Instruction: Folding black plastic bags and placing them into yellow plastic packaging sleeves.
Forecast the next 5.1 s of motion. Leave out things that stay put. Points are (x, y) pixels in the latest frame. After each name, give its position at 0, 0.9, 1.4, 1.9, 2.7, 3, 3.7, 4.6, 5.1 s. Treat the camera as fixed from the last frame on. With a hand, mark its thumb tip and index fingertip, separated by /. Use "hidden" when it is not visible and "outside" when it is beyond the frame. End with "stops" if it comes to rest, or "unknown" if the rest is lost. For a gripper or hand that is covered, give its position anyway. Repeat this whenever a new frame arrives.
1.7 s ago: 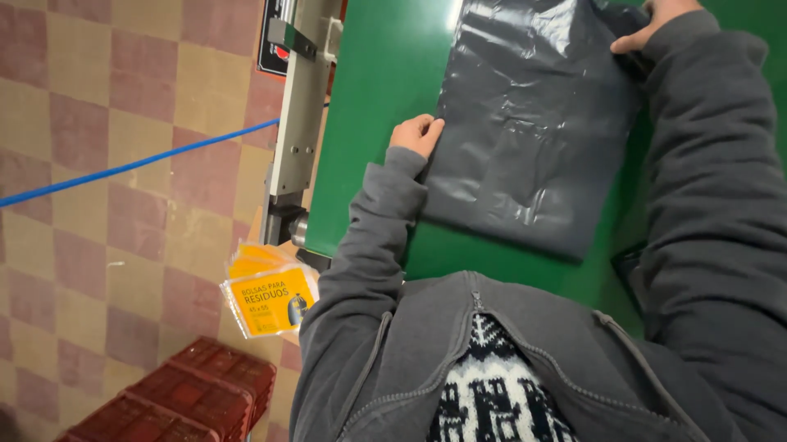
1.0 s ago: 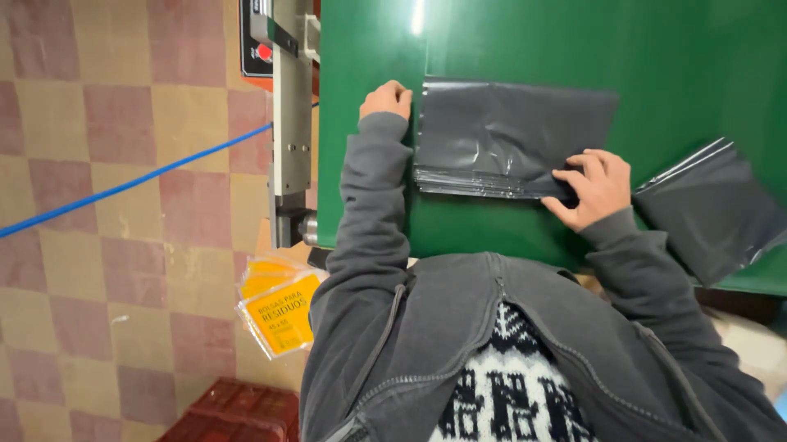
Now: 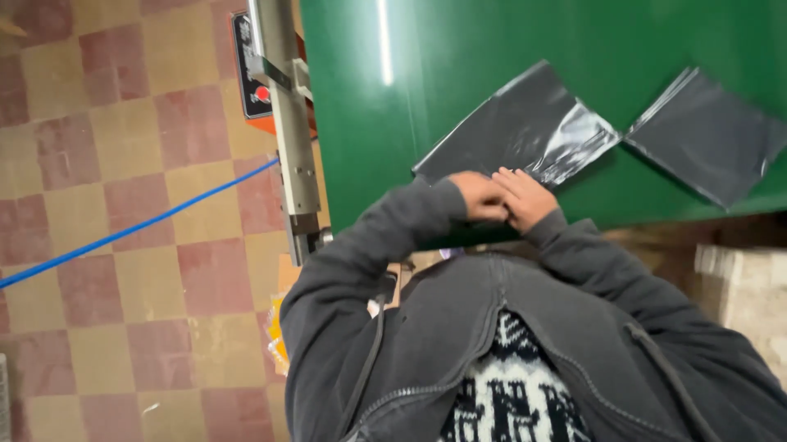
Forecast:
stack of black plastic bags: (523, 135) (572, 133) (531, 156) (501, 173) (577, 169) (560, 167) (509, 184) hidden hidden
yellow packaging sleeve: (279, 344) (279, 344) (310, 362) (298, 368) (488, 99) (501, 98) (458, 104) (449, 139) (444, 155)
left hand: (499, 210)/(502, 199) (543, 127)/(527, 116) (358, 322)/(352, 325) (329, 327)/(332, 328) (507, 133)/(498, 129) (514, 131)/(500, 124) (453, 173)/(440, 171) (361, 271)/(353, 270) (347, 306)/(345, 308)
right hand: (507, 208)/(495, 180) (578, 142)/(584, 99) unknown

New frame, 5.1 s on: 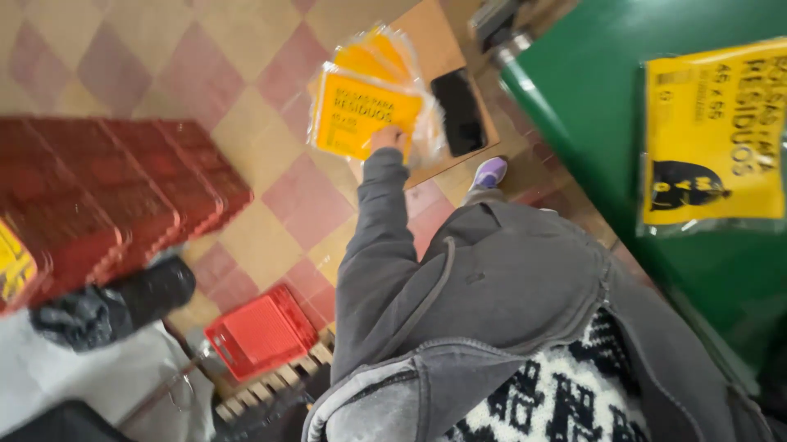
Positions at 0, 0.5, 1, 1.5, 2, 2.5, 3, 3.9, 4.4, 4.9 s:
stack of black plastic bags: hidden outside outside outside outside (774, 361) (783, 336) hidden hidden hidden
yellow packaging sleeve: (366, 118) (563, 53) outside outside outside outside outside outside (723, 165) (713, 150)
left hand: (408, 132)/(403, 131) (576, 113)/(580, 109) outside outside outside outside (769, 245)/(777, 227) outside (690, 220)/(699, 193) (722, 218)/(781, 121)

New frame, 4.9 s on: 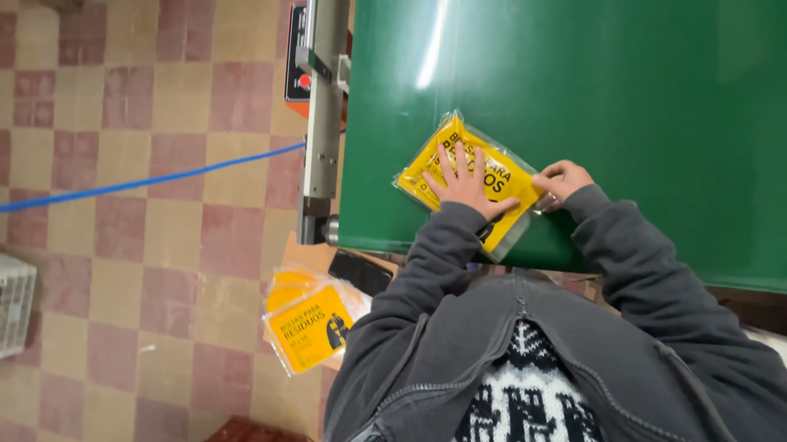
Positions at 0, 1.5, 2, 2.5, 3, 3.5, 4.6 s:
yellow packaging sleeve: hidden hidden (661, 353) (708, 374) (724, 387) outside outside
yellow packaging sleeve: (470, 182) (729, 437) outside outside outside outside outside
left hand: (517, 203)/(477, 147) (746, 388)/(732, 386) (760, 345)/(745, 336) outside outside outside outside
right hand: (539, 176)/(542, 178) outside outside outside outside outside outside

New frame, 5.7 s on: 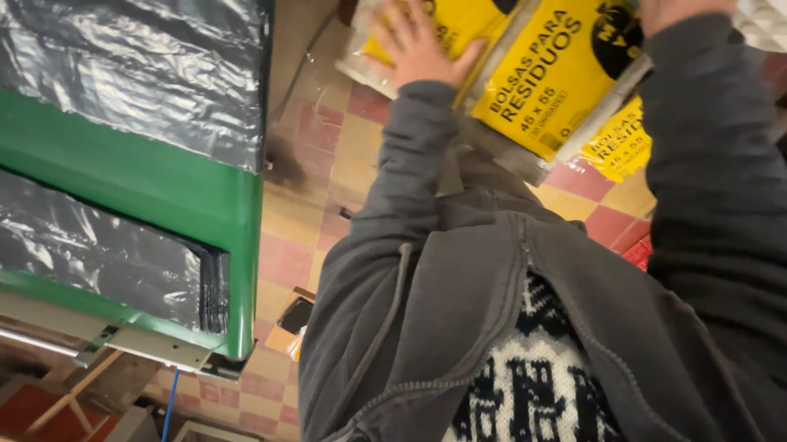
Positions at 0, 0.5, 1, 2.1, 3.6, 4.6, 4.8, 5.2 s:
yellow packaging sleeve: (437, 31) (441, 21) outside (463, 31) hidden hidden hidden hidden
yellow packaging sleeve: (551, 76) (569, 62) (573, 58) (593, 112) hidden hidden hidden hidden
stack of black plastic bags: (135, 71) (135, 71) (135, 71) (135, 71) (118, 70) (93, 55) (77, 71) (134, 41)
left hand: (485, 41)/outside (609, 90)/(571, 13) (539, 100)/(506, 25) (444, 13)/outside (218, 146)/(193, 131) (83, 137)/(89, 134) (94, 132)/(102, 131) (98, 151)/(115, 156)

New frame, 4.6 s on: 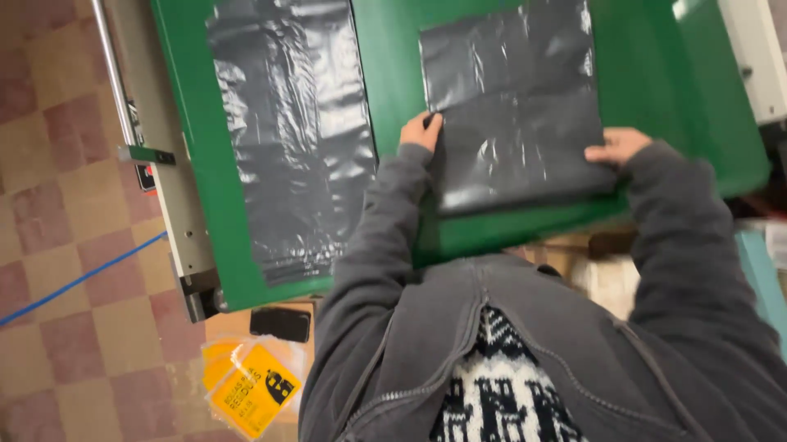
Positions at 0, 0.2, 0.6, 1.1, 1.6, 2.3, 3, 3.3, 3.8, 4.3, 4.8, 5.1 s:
stack of black plastic bags: (516, 110) (517, 116) (516, 127) (526, 148) (532, 171) (519, 183) (565, 166) (575, 153) (539, 141) stops
stack of black plastic bags: (295, 135) (295, 135) (295, 135) (295, 135) (295, 135) (295, 135) (295, 135) (295, 135) (340, 209) (338, 196) (324, 172) (318, 154)
left hand: (442, 113)/(433, 109) (455, 122)/(445, 120) (443, 129)/(431, 136) (436, 133)/(429, 140) (510, 148)/(504, 114) (479, 234)/(464, 173) (530, 173)/(534, 177) (525, 154)/(512, 140) (289, 264)/(285, 244) (290, 273)/(288, 270) (305, 282)/(282, 259) (308, 286)/(280, 261)
right hand: (588, 156)/(591, 147) (596, 72)/(620, 60) (544, 51)/(560, 39) (595, 169)/(586, 155) (570, 211)/(573, 202) (571, 161)/(595, 134) (577, 220)/(571, 218) (605, 184)/(606, 185) (452, 224)/(454, 203) (391, 202)/(408, 209) (389, 211)/(408, 208) (377, 190)/(390, 190)

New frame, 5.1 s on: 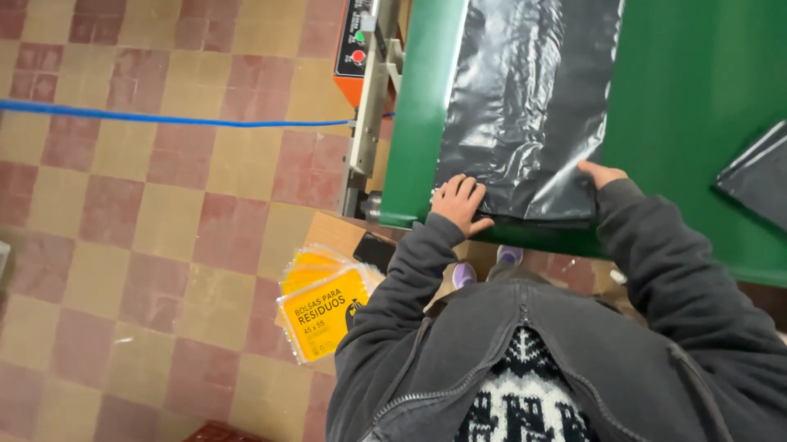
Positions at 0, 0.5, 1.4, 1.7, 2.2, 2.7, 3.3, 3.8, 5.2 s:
stack of black plastic bags: (529, 104) (530, 90) (571, 98) (559, 118) (581, 125) (587, 140) (594, 150) (622, 173) hidden
left hand: (491, 221)/(481, 184) (490, 223)/(478, 180) (497, 102)/(490, 97) (496, 100)/(481, 110) (489, 104)/(486, 106) (569, 132)/(575, 97) (522, 203)/(521, 196) (584, 146)/(569, 150) (359, 294)/(356, 296)
right hand: (579, 162)/(581, 169) (583, 165)/(615, 126) (636, 43)/(661, 10) (596, 74)/(609, 63) (643, 144)/(633, 127) (558, 116)/(581, 89) (552, 216)/(553, 183) (645, 205)/(637, 198) unknown

